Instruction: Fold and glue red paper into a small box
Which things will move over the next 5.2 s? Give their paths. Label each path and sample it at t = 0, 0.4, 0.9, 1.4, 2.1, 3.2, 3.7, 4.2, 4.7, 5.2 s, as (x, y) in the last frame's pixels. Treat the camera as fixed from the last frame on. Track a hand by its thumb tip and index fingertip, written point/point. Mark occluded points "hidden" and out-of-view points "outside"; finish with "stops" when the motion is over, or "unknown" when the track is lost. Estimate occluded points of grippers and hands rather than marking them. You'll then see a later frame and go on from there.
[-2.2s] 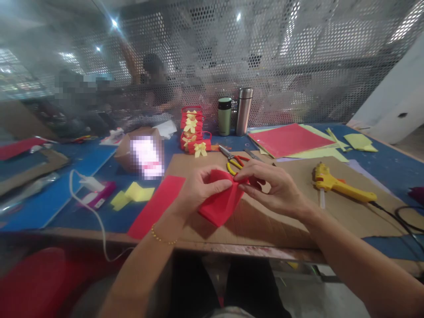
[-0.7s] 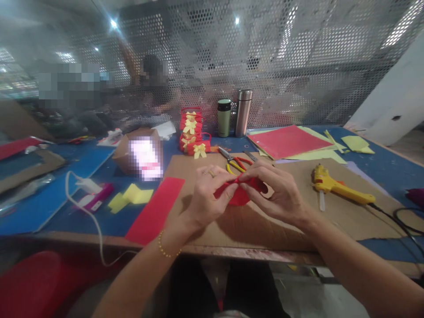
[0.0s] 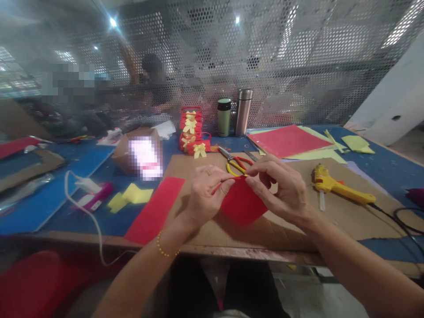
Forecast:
folded red paper box: (242, 202) (242, 203) (244, 207) (243, 205) (245, 203) (234, 194) (234, 197) (232, 192) (233, 188) (233, 187)
yellow hot glue gun: (335, 185) (335, 185) (335, 185) (335, 185) (335, 185) (335, 185) (335, 185) (335, 185) (331, 179) (336, 174)
left hand: (234, 180)/(237, 181) (236, 182)/(238, 186) (236, 185)/(239, 196) (236, 183)/(238, 189) (239, 186)/(240, 186) (227, 174)/(229, 177) (227, 176)/(232, 177) (226, 173)/(229, 173) stops
right hand: (247, 179)/(245, 180) (240, 183)/(239, 182) (242, 184)/(244, 190) (243, 182)/(238, 184) (246, 182)/(244, 188) (246, 178)/(234, 175) (242, 180)/(231, 177) (248, 178)/(235, 175) (345, 182)/(338, 178) (334, 177)/(332, 177)

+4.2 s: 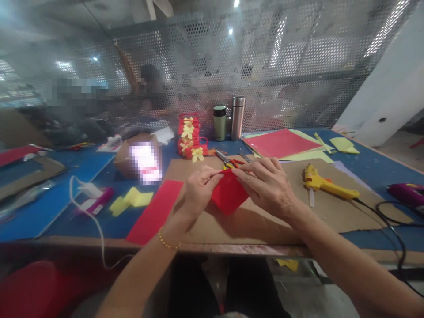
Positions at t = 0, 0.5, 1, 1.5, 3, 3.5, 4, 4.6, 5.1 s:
folded red paper box: (229, 192) (230, 188) (229, 187) (225, 183) (228, 187) (228, 187) (227, 188) (224, 184) (220, 186)
yellow hot glue gun: (323, 183) (323, 178) (323, 173) (280, 167) (265, 174) (267, 174) (268, 175) (299, 156) (353, 153)
left hand: (223, 174)/(226, 175) (221, 171)/(224, 171) (221, 173)/(224, 173) (216, 169)/(220, 169) (220, 173)/(225, 172) (220, 173)/(225, 172) (222, 173)/(224, 173) (214, 169)/(215, 172) (213, 165)/(212, 166)
right hand: (243, 178)/(231, 176) (335, 180)/(329, 177) (321, 175)/(320, 176) (285, 177)/(268, 179) (277, 187)/(269, 189) unknown

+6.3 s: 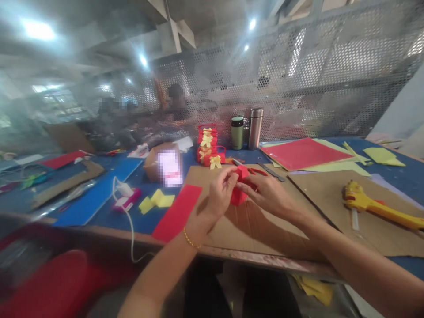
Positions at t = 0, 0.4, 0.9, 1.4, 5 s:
folded red paper box: (239, 185) (243, 181) (255, 203) (258, 211) (259, 226)
yellow hot glue gun: (368, 202) (368, 202) (368, 202) (368, 202) (279, 200)
left hand: (235, 174)/(237, 170) (212, 160)/(217, 160) (246, 193)/(247, 187) (252, 199)/(253, 189) (241, 209)/(247, 213)
right hand: (238, 184)/(244, 191) (252, 174)/(254, 180) (258, 196)/(262, 199) (257, 198)/(261, 199) (289, 200)/(286, 209)

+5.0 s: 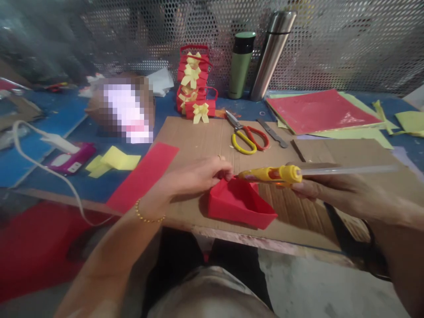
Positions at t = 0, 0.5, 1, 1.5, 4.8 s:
left hand: (221, 181)/(228, 186) (220, 181)/(226, 185) (222, 181)/(228, 186) (222, 181)/(228, 186) (230, 182)/(225, 184)
right hand: (294, 184)/(279, 187) (282, 183)/(270, 186) (282, 184)/(270, 188) (282, 185)/(268, 189) (286, 186)/(305, 198)

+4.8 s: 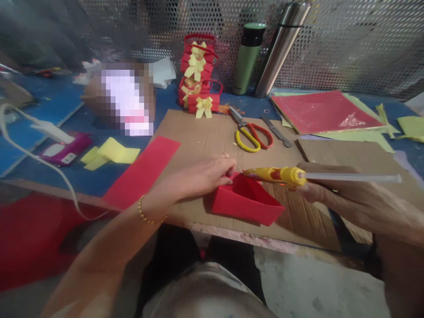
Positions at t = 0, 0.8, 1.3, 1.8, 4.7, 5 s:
yellow hot glue gun: (280, 176) (285, 178) (308, 147) hidden (380, 174) (380, 174)
left hand: (233, 180)/(228, 181) (233, 179)/(228, 181) (231, 179)/(225, 183) (231, 179)/(228, 185) (237, 186)/(240, 194) (233, 179)/(235, 192)
right hand: (294, 185)/(310, 198) (302, 189)/(322, 205) (311, 154)/(283, 166) unknown

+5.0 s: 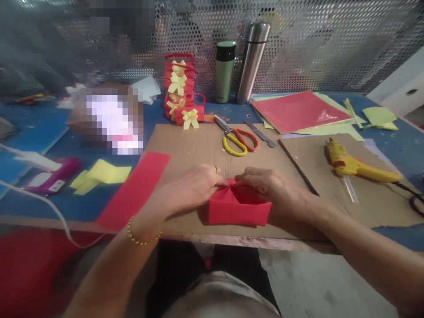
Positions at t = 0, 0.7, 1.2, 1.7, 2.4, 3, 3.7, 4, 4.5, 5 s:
folded red paper box: (238, 205) (238, 206) (237, 206) (237, 205) (237, 204) (237, 204) (231, 204) (229, 202) (231, 201) (233, 201)
left hand: (225, 186)/(230, 198) (226, 187)/(229, 196) (227, 187)/(227, 198) (230, 187)/(229, 197) (226, 185)/(225, 197) (221, 189)/(211, 185) (217, 184)/(215, 187) (216, 184)/(214, 186) (209, 181)/(210, 185) (201, 183)/(206, 185)

